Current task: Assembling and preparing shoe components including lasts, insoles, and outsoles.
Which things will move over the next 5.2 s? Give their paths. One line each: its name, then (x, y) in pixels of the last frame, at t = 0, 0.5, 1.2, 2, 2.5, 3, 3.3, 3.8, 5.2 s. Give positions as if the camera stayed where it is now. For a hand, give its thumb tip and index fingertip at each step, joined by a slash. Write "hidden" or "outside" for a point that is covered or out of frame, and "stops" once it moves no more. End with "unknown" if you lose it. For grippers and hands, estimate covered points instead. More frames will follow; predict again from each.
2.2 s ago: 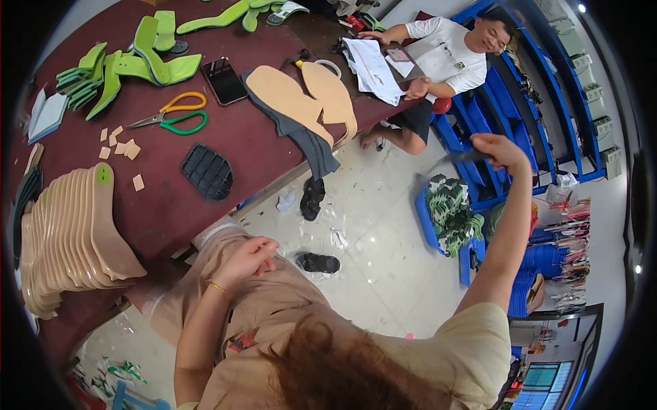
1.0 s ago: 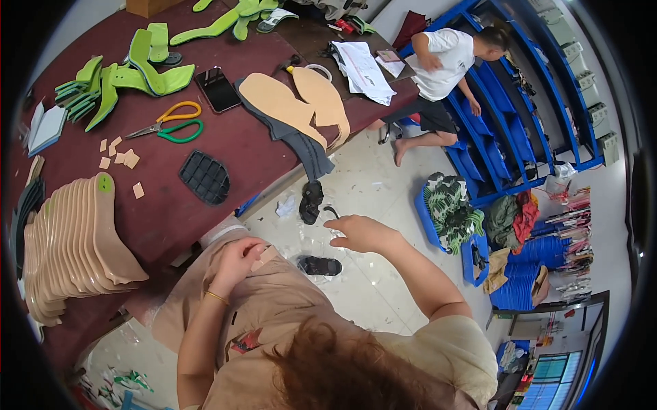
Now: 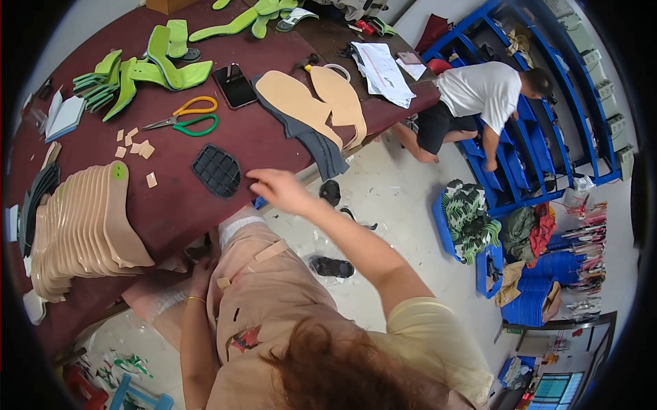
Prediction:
black platform sole block: (217, 170) (217, 170) (219, 178) (199, 194) (190, 193) (181, 187) stops
beige scrap strip: (270, 251) (270, 251) (270, 251) (272, 250) (341, 236) (368, 214) (369, 211) (328, 247) (328, 247)
left hand: (213, 261)/(212, 261) (227, 253)/(225, 251) (223, 254)/(219, 245) (183, 188)/(177, 188) (179, 186)/(172, 178) (168, 186)/(147, 176) (165, 191)/(153, 178) (160, 195)/(155, 182) unknown
right hand: (257, 188)/(255, 177) (250, 175)/(252, 173) (251, 193)/(233, 189) (260, 239)/(256, 228) (352, 223)/(352, 222) (389, 188)/(382, 188) (398, 186)/(389, 189) (396, 201)/(401, 197) (367, 212)/(372, 203)

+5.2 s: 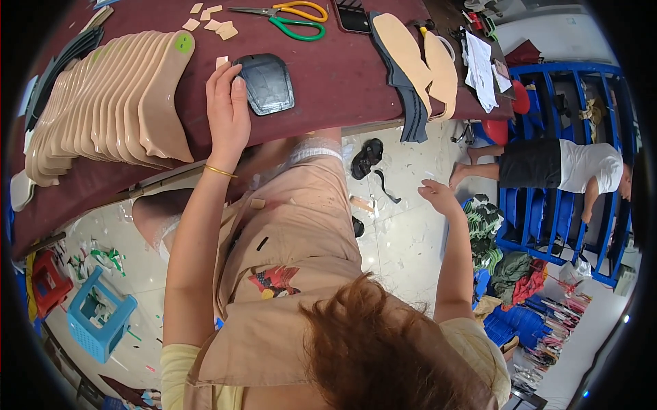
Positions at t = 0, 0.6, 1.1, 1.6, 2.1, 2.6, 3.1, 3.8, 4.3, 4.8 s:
black platform sole block: (265, 84) (265, 84) (265, 84) (265, 84) (265, 83) (321, 103) (324, 102) (323, 99) (288, 79) (279, 82)
black wrapping strip: hidden hidden hidden (551, 174) (522, 189) (493, 172) (349, 154) (366, 162) (401, 152) (349, 119)
right hand: (419, 190)/(424, 184) (524, 196)/(502, 194) (529, 211)/(508, 197) (548, 205)/(530, 186) (558, 193)/(557, 175) (457, 187)/(444, 175) (347, 179)/(343, 163) (358, 182)/(353, 169) (411, 164)/(391, 174) (395, 124)/(373, 139)

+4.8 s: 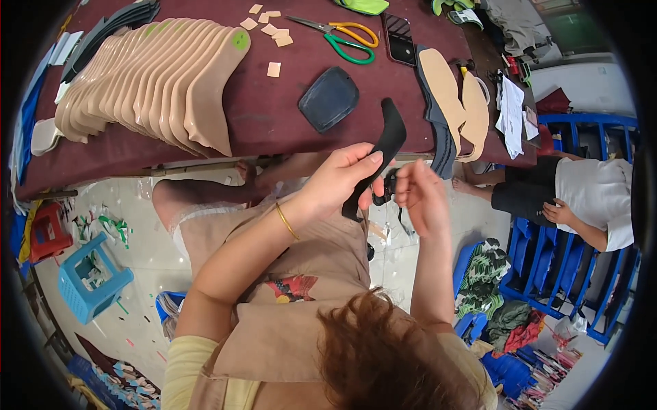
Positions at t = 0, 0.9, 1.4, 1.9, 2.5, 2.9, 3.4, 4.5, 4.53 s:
black platform sole block: (328, 99) (306, 101) (314, 184) (311, 191) (312, 196) (311, 200) (311, 191) (315, 204) (315, 204)
black wrapping strip: (386, 147) (479, 197) (361, 175) (352, 174) (349, 176) (346, 185) (346, 177) (344, 169) (345, 169)
left hand: (379, 154)/(392, 165) (358, 101)/(344, 68) (320, 143)/(324, 145) (321, 148)/(330, 142) (325, 152)/(331, 145) (324, 159)/(332, 145) (323, 154)/(324, 150) (327, 163)/(331, 147) (329, 165)/(333, 146)
right hand: (427, 159)/(405, 169) (488, 187)/(478, 178) (365, 146)/(352, 143) (351, 142)/(343, 145) (345, 151)/(340, 154) (341, 160)/(341, 162) (343, 153)/(343, 159) (342, 162)/(348, 175) (344, 162)/(349, 174)

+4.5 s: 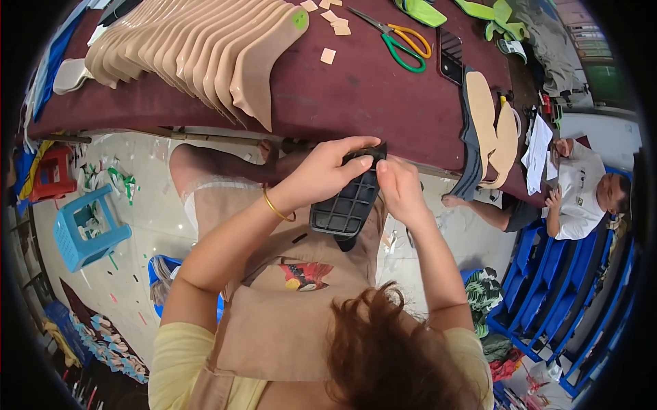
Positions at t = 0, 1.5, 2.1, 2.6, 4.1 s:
black platform sole block: (347, 197) (326, 173) (320, 166) (322, 163) (329, 145)
black wrapping strip: (377, 169) (364, 153) (353, 139) (355, 128) (368, 149)
left hand: (366, 161)/(372, 144) (338, 177)/(316, 157) (330, 161)/(303, 157) (332, 153)/(326, 154) (312, 114)/(361, 112)
right hand: (380, 162)/(381, 175) (403, 166)/(402, 135) (392, 156)/(397, 146) (384, 144)/(387, 143) (369, 166)/(357, 162)

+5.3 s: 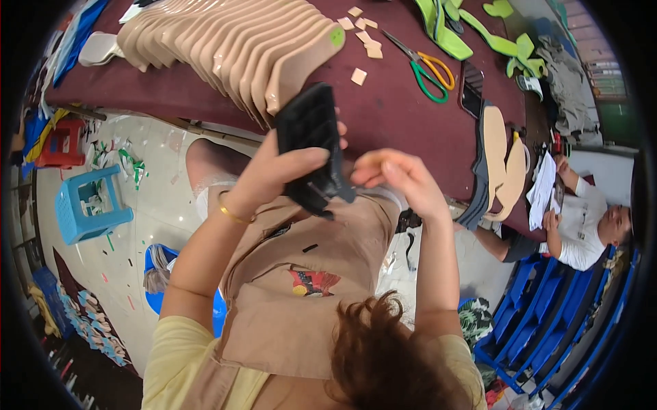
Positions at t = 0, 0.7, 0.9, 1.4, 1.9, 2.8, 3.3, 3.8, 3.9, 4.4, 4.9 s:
black platform sole block: (308, 147) (174, 41) (188, 25) (204, 55) (431, 46) (559, 186) (517, 175) (428, 166) (423, 168) (405, 152) (400, 159)
black wrapping strip: (337, 176) (191, 51) (205, 34) (230, 58) (453, 68) (558, 197) (508, 220) (443, 142) (437, 146) (423, 126) (413, 124)
stack of beige insoles: (255, 56) (255, 48) (264, 52) (291, 54) (522, 126) (571, 232) (554, 303) stops
left hand: (316, 154)/(325, 108) (178, 7)/(192, 22) outside/(208, 12) (201, 23)/(233, 40) (464, 20)/(460, 54) (578, 188)/(567, 200) (534, 167)/(537, 168) (449, 190)/(463, 149) (442, 198)/(456, 145) (418, 164)/(430, 132) (409, 140)/(403, 118)
right hand: (376, 161)/(358, 162) (301, 57)/(298, 76) (309, 48)/(305, 72) (326, 47)/(322, 54) (492, 135)/(483, 115) (548, 243)/(543, 219) (508, 229)/(504, 224) (427, 190)/(397, 190) (412, 188)/(386, 192) (392, 198)/(374, 200) (422, 166)/(403, 152)

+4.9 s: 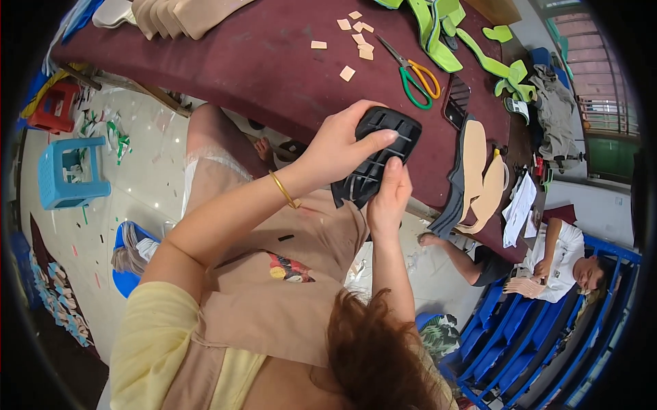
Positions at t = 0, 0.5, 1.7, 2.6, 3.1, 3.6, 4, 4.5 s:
black platform sole block: (378, 154) (373, 171) (360, 184) (376, 187) (358, 191) (364, 167) (354, 165) (347, 130)
black wrapping strip: (395, 121) (398, 148) (382, 165) (388, 181) (374, 175) (391, 149) (376, 142) (331, 111)
left hand: (388, 134)/(386, 114) (387, 152)/(387, 130) (384, 148)/(383, 118) (388, 182)/(397, 193) (369, 187)/(372, 199) (363, 150)/(386, 150) (365, 161)/(379, 137) (346, 110)/(375, 123)
right hand: (399, 163)/(382, 149) (422, 154)/(395, 143) (384, 167)/(391, 139) (430, 159)/(398, 155) (409, 160)/(392, 169) (417, 162)/(389, 161) (401, 148)/(374, 151) (386, 155)/(368, 136)

